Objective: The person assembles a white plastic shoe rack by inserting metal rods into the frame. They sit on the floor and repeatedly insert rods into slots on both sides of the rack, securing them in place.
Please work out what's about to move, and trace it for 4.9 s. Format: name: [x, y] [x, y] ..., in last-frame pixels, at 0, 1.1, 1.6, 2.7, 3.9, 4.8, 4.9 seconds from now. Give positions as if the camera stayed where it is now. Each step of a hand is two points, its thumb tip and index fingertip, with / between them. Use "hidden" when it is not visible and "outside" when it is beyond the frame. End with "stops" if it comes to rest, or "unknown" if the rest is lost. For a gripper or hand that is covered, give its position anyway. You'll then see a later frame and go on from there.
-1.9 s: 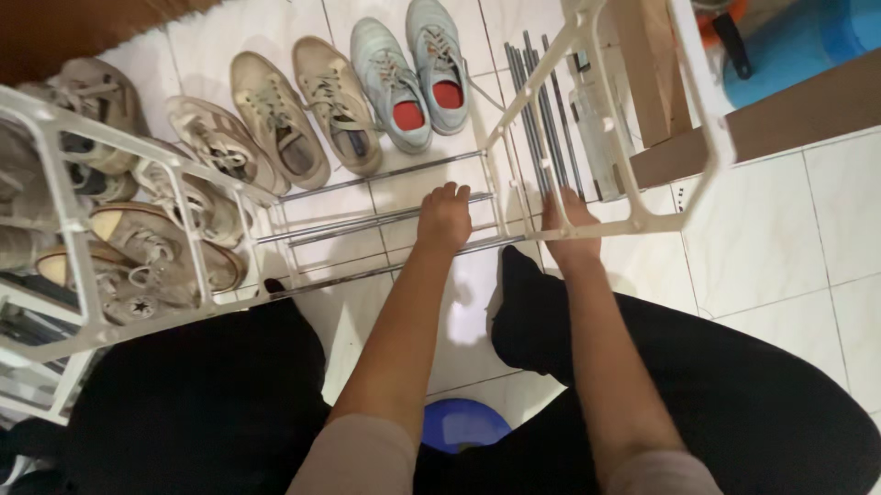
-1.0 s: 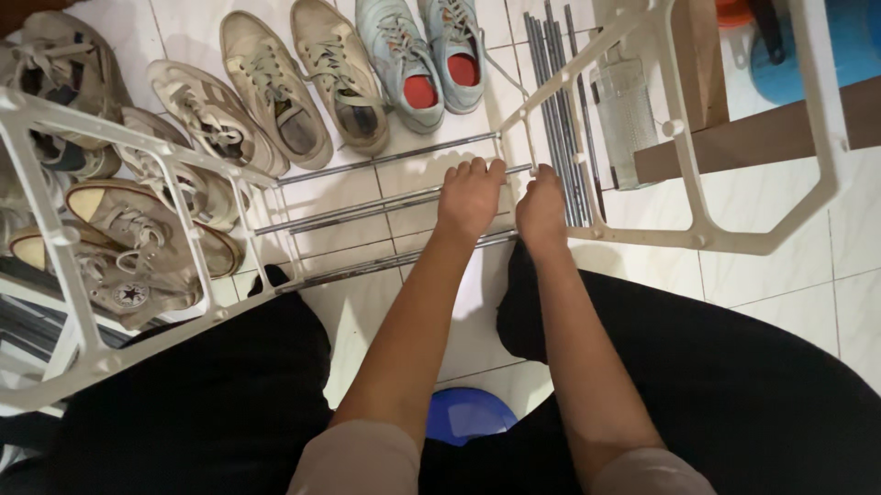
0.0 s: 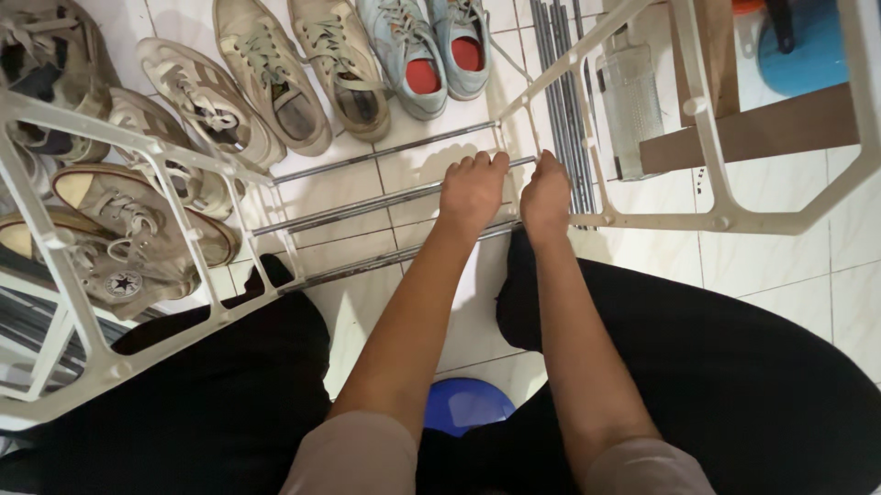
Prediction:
white plastic shoe rack: [396, 201] [398, 199] [396, 197] [391, 192] [402, 200] [373, 203] [373, 203]
metal rod: [394, 197] [397, 196] [395, 195] [391, 192] [402, 197] [368, 200] [368, 200]
left hand: [495, 176]/[498, 168] [498, 176]/[501, 169] [498, 176]/[500, 169] [508, 166]/[501, 164] [432, 187]/[417, 199] [489, 267]/[485, 257] [495, 278]/[489, 270]
right hand: [544, 171]/[539, 167] [546, 171]/[540, 172] [540, 177]/[537, 160] [522, 183]/[542, 148] [484, 169]/[539, 154] [520, 255]/[525, 254] [538, 255]/[543, 253]

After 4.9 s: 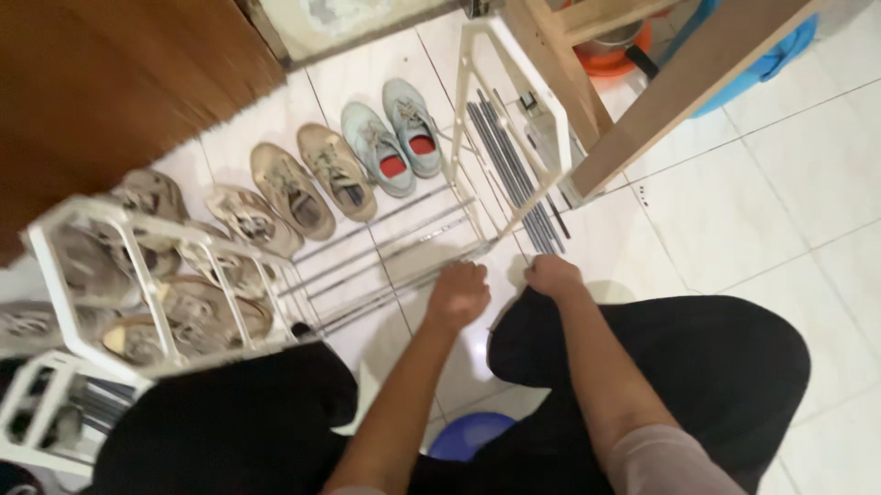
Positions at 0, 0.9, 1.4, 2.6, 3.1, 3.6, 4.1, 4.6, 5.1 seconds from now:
metal rod: hidden hidden [506, 159] [536, 37] [365, 205] [422, 265] [369, 217] [385, 260] [375, 223]
left hand: [484, 284]/[478, 278] [511, 269]/[510, 254] [509, 263]/[507, 257] [350, 299]/[335, 275] [329, 304]/[284, 258] [323, 292]/[297, 258] [306, 287]/[301, 279] [321, 286]/[316, 280] [289, 284]/[248, 279]
right hand: [528, 269]/[535, 269] [532, 248]/[541, 242] [530, 240]/[535, 241] [555, 180]/[559, 167] [475, 253]/[480, 251] [524, 264]/[523, 257] [411, 235]/[398, 178] [323, 284]/[320, 275] [304, 254]/[320, 245]

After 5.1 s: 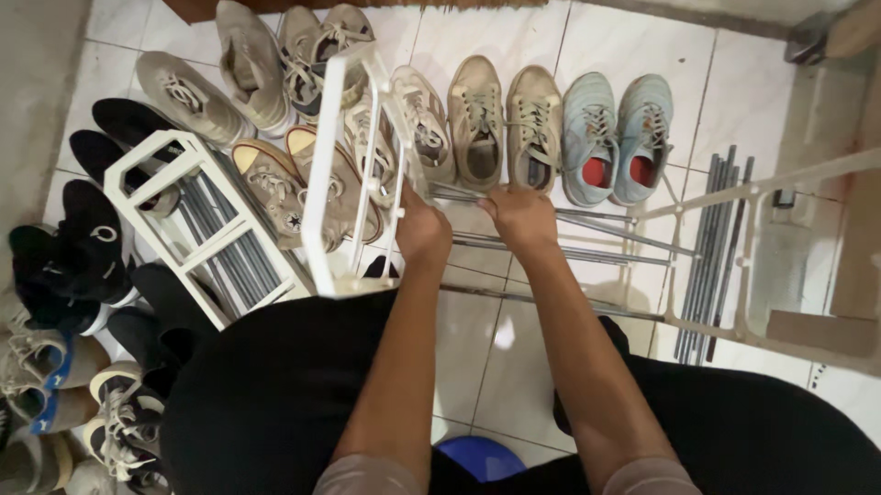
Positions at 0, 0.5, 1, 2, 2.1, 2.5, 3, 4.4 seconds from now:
metal rod: [567, 221] [567, 206] [565, 200] [559, 195] [558, 194] [552, 195] stops
left hand: [433, 212]/[399, 181] [423, 191]/[414, 168] [425, 196]/[418, 170] stops
right hand: [478, 202]/[496, 202] [491, 198]/[477, 183] [487, 194]/[475, 176] [461, 182]/[470, 182] [459, 180]/[470, 187] [449, 186]/[450, 178] [443, 176]/[452, 186] [459, 188]/[463, 176]

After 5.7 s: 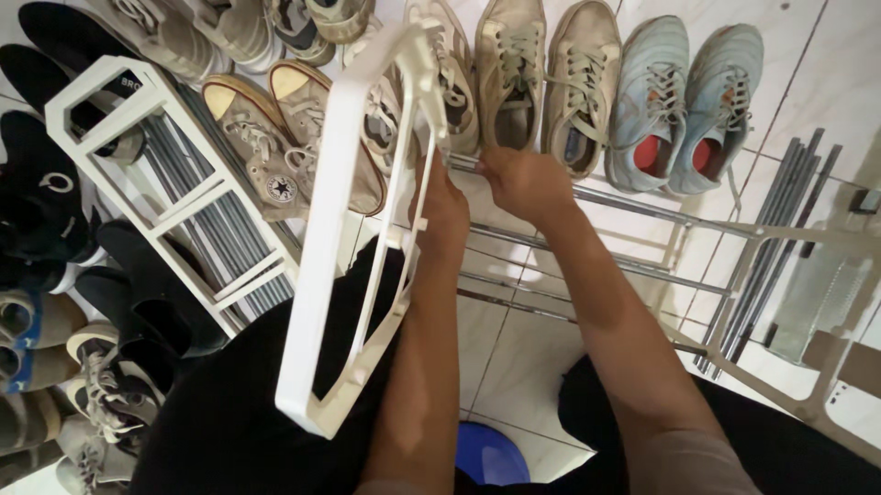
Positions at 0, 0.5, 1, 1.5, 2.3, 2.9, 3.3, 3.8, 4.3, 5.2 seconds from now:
white plastic shoe rack: [571, 254] [581, 255] [609, 261] [609, 284] [612, 270] [623, 286] [623, 284] [616, 282] [611, 279] [597, 272]
metal rod: [599, 197] [603, 199] [639, 210] [631, 225] [633, 215] [631, 221] [614, 217] [612, 218] [608, 215] [609, 211]
left hand: [447, 178]/[437, 144] [450, 180]/[441, 147] [505, 208]/[473, 175] [592, 267]/[595, 237] [745, 257]/[784, 233] [782, 248]/[774, 240] [766, 243]/[757, 241] [765, 245]/[761, 243] [766, 244]/[760, 242] [764, 245]/[756, 235]
right hand: [480, 167]/[488, 163] [482, 162]/[491, 170] [564, 209]/[591, 174] [675, 282]/[698, 275] [766, 246]/[784, 233] [791, 242]/[781, 232] [793, 243]/[776, 238] [790, 245]/[778, 238] [785, 244]/[773, 238] [771, 245]/[766, 234]

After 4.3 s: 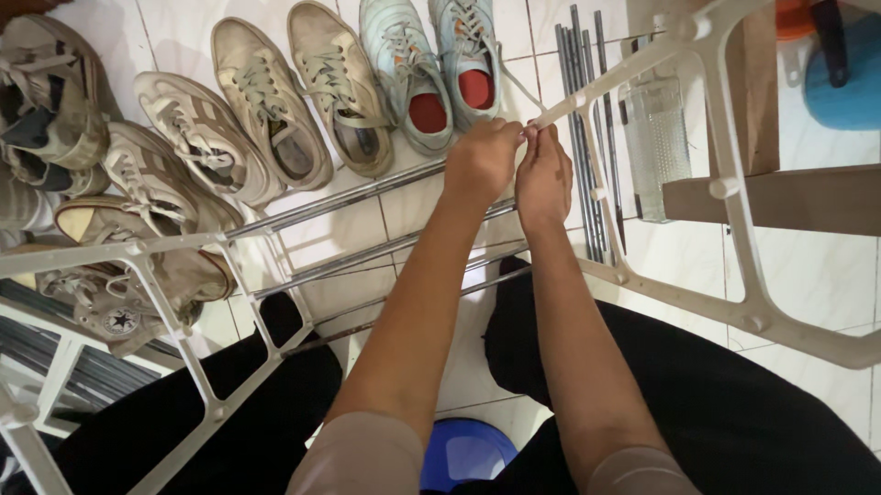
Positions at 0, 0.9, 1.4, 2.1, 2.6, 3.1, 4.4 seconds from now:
white plastic shoe rack: [402, 242] [399, 240] [400, 242] [403, 245] [398, 248] [395, 246] [366, 262]
metal rod: [376, 186] [374, 182] [376, 184] [373, 190] [370, 186] [367, 190] [336, 205]
left hand: [521, 137]/[519, 138] [522, 139]/[512, 133] [523, 136]/[512, 130] [512, 143]/[494, 131] [473, 153]/[454, 160] [468, 153]/[453, 159] [473, 293]/[454, 264]
right hand: [534, 129]/[531, 128] [533, 135]/[532, 125] [532, 135]/[532, 126] [526, 150]/[529, 131] [479, 152]/[524, 146] [498, 161]/[521, 153] [481, 286]/[489, 261]

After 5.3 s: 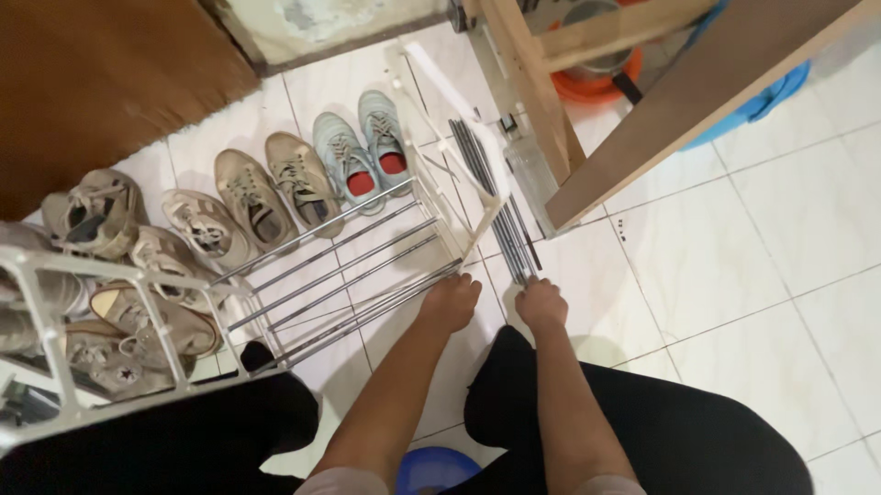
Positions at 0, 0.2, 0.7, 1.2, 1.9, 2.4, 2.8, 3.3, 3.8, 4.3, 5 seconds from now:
metal rod: hidden hidden [508, 175] [509, 155] [620, 45] [328, 168] [361, 306] [388, 298] [376, 265] [314, 303] [352, 317]
left hand: [468, 299]/[468, 294] [479, 311]/[477, 303] [497, 272]/[496, 270] [489, 279]/[489, 274] [420, 318]/[421, 301] [313, 322]/[258, 272] [286, 315]/[207, 276] [305, 302]/[257, 272] [282, 336]/[260, 332] [268, 417]/[259, 412] [170, 385]/[152, 366]
right hand: [521, 294]/[532, 285] [529, 285]/[541, 276] [534, 258]/[539, 246] [528, 253]/[530, 243] [567, 185]/[573, 166] [403, 313]/[406, 307] [466, 349]/[454, 343] [330, 318]/[332, 295] [297, 339]/[300, 316] [216, 332]/[211, 320] [244, 352]/[243, 338]

